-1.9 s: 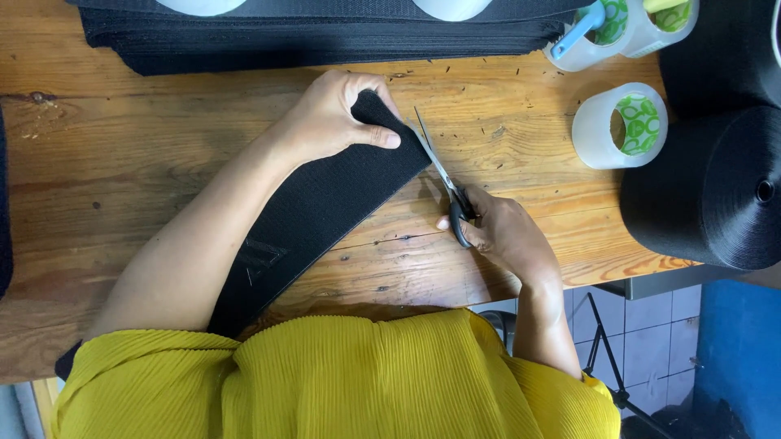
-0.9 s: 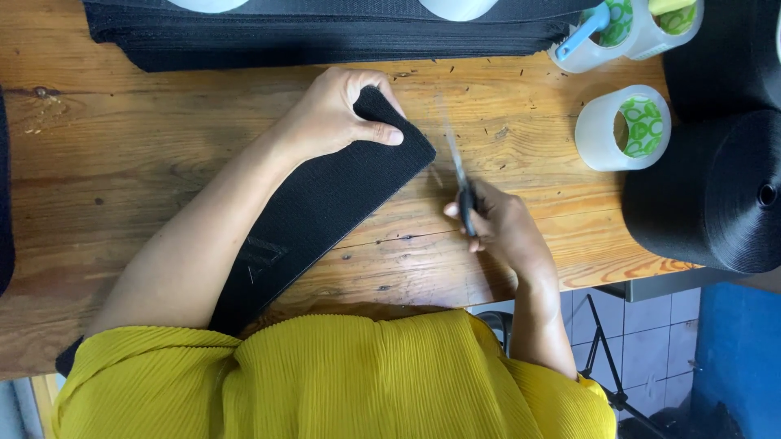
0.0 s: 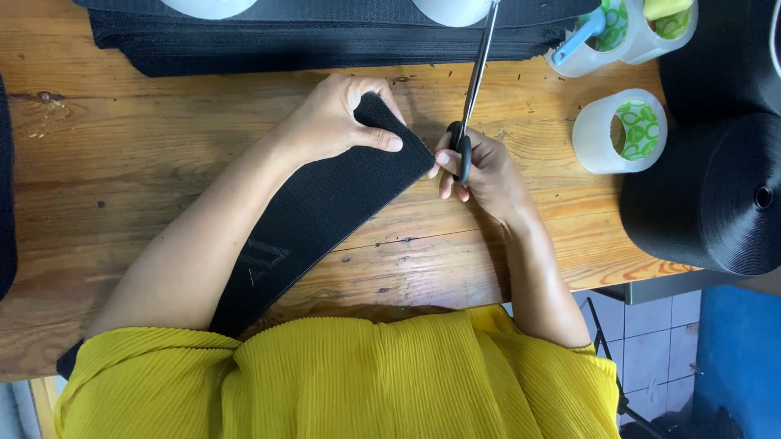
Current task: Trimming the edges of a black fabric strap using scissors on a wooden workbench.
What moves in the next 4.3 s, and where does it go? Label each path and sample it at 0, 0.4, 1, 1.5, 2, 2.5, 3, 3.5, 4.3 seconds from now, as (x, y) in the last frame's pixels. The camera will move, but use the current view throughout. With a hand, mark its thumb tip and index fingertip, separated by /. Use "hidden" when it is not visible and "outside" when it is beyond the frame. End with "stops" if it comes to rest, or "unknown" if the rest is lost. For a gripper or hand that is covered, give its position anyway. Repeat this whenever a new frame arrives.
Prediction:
black-handled scissors: (469, 110) (472, 106) (470, 111) (473, 128) (454, 190) (450, 190) (446, 192) (449, 189) (445, 185)
right hand: (437, 154)/(440, 157) (443, 148)/(438, 156) (440, 154)/(435, 158) (468, 185)/(448, 175) (444, 228)/(456, 220) (448, 226)/(450, 221) (445, 232)/(448, 210) (440, 227)/(454, 222) (439, 223)/(455, 213)

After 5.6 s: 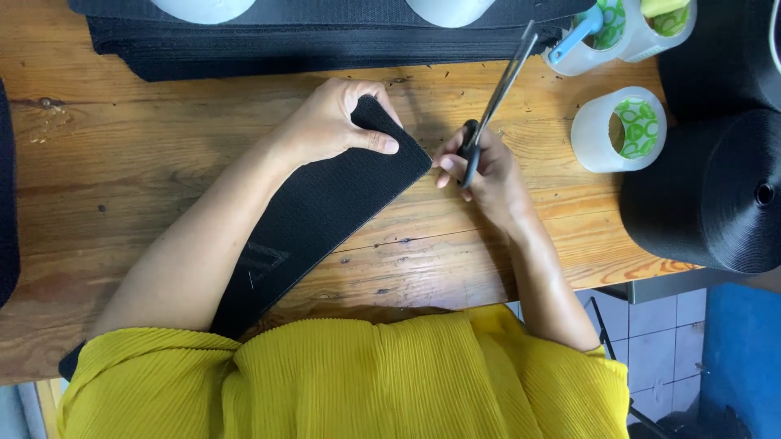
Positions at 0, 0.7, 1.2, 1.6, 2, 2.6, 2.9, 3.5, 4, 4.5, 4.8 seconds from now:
right hand: (441, 158)/(452, 148) (425, 160)/(432, 144) (424, 171)/(431, 147) (422, 176)/(433, 149) (422, 177)/(435, 149) (426, 171)/(438, 145) stops

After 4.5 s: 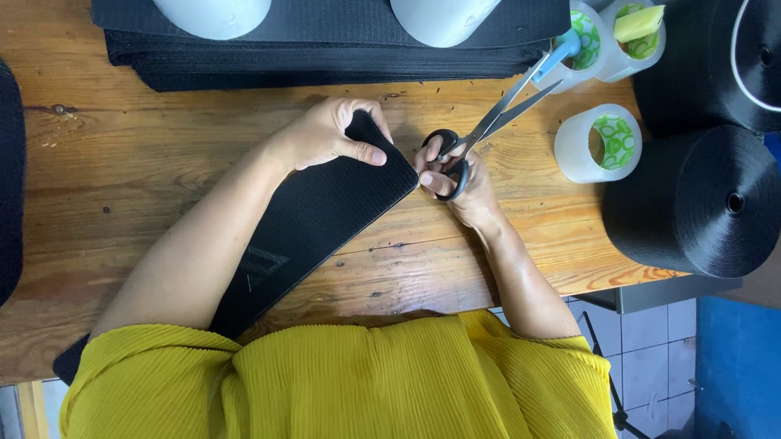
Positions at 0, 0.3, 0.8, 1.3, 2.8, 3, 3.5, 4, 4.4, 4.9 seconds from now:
black-handled scissors: (477, 133) (477, 133) (483, 133) (476, 136) (469, 138) (468, 134) (464, 138) (459, 135) stops
left hand: (387, 163)/(386, 139) (387, 163)/(386, 139) (387, 162)/(389, 137) (384, 161)/(386, 136) (388, 161)/(389, 134) (390, 161)/(391, 132) (386, 161)/(390, 128) (378, 171)/(385, 145) (384, 146)/(397, 125) (373, 154)/(379, 147)

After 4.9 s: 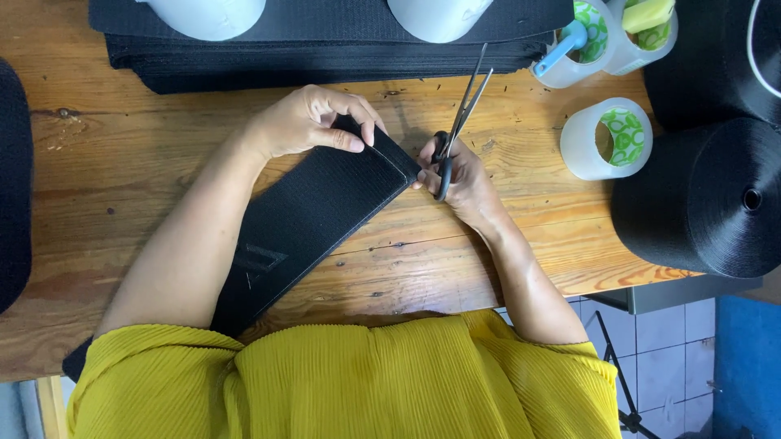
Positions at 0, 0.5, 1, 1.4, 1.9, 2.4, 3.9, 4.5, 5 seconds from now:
black-handled scissors: (455, 129) (458, 130) (457, 130) (457, 134) (461, 133) (469, 128) (449, 138) (456, 126) (467, 119)
left hand: (370, 152)/(375, 145) (360, 164)/(365, 155) (363, 159)/(372, 148) (362, 158)/(371, 147) (366, 155)/(379, 140) (370, 149)/(395, 113) (371, 151)/(394, 109) (377, 135)/(376, 126) (367, 126)/(337, 141)
right hand: (410, 175)/(416, 151) (410, 175)/(419, 154) (411, 176)/(418, 153) (414, 182)/(419, 155) (416, 176)/(423, 152) (432, 170)/(440, 154) (419, 174)/(432, 155) (410, 163)/(422, 147) (423, 156)/(431, 141)

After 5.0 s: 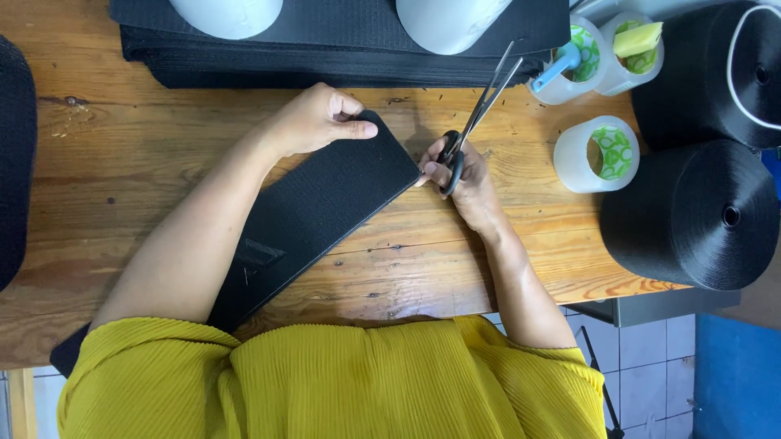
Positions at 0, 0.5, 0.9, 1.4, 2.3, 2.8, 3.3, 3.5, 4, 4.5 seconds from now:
black fabric strap with logo: (262, 252) (260, 254) (257, 256) (259, 252) (262, 249) (272, 221) (213, 179) (223, 181) (239, 190) (257, 189)
black-handled scissors: (467, 129) (461, 131) (456, 135) (456, 134) (452, 136) (472, 130) (515, 130) (506, 135) (494, 143) (488, 152)
left hand: (371, 132)/(341, 145) (367, 131)/(353, 141) (367, 134)/(354, 139) (367, 129)/(359, 136) (379, 140)/(369, 123) (314, 171)/(312, 148) (298, 134)/(316, 114) (306, 139)/(324, 117) (325, 157)/(338, 128) (344, 165)/(353, 143)
right hand: (424, 163)/(432, 149) (419, 170)/(427, 152) (414, 170)/(422, 154) (413, 171)/(426, 154) (416, 164)/(428, 151) (438, 157)/(452, 143) (496, 164)/(516, 152) (508, 168)/(531, 146) (502, 182)/(532, 153) (509, 131)/(517, 103)

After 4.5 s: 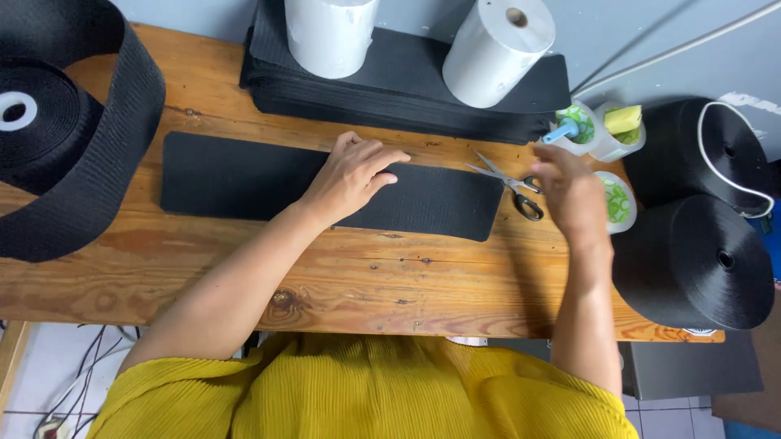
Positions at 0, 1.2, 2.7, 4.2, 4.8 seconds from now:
black fabric strap with logo: (323, 187) (379, 172) (403, 164) (377, 164) (374, 165)
left hand: (396, 176)/(406, 158) (341, 170)/(351, 142) (269, 146)/(257, 138) (238, 122)/(238, 107) (236, 124)/(228, 111)
right hand: (527, 167)/(533, 146) (489, 159)/(492, 151) (517, 172)/(521, 165) (518, 182)/(541, 194) (517, 180)/(533, 196)

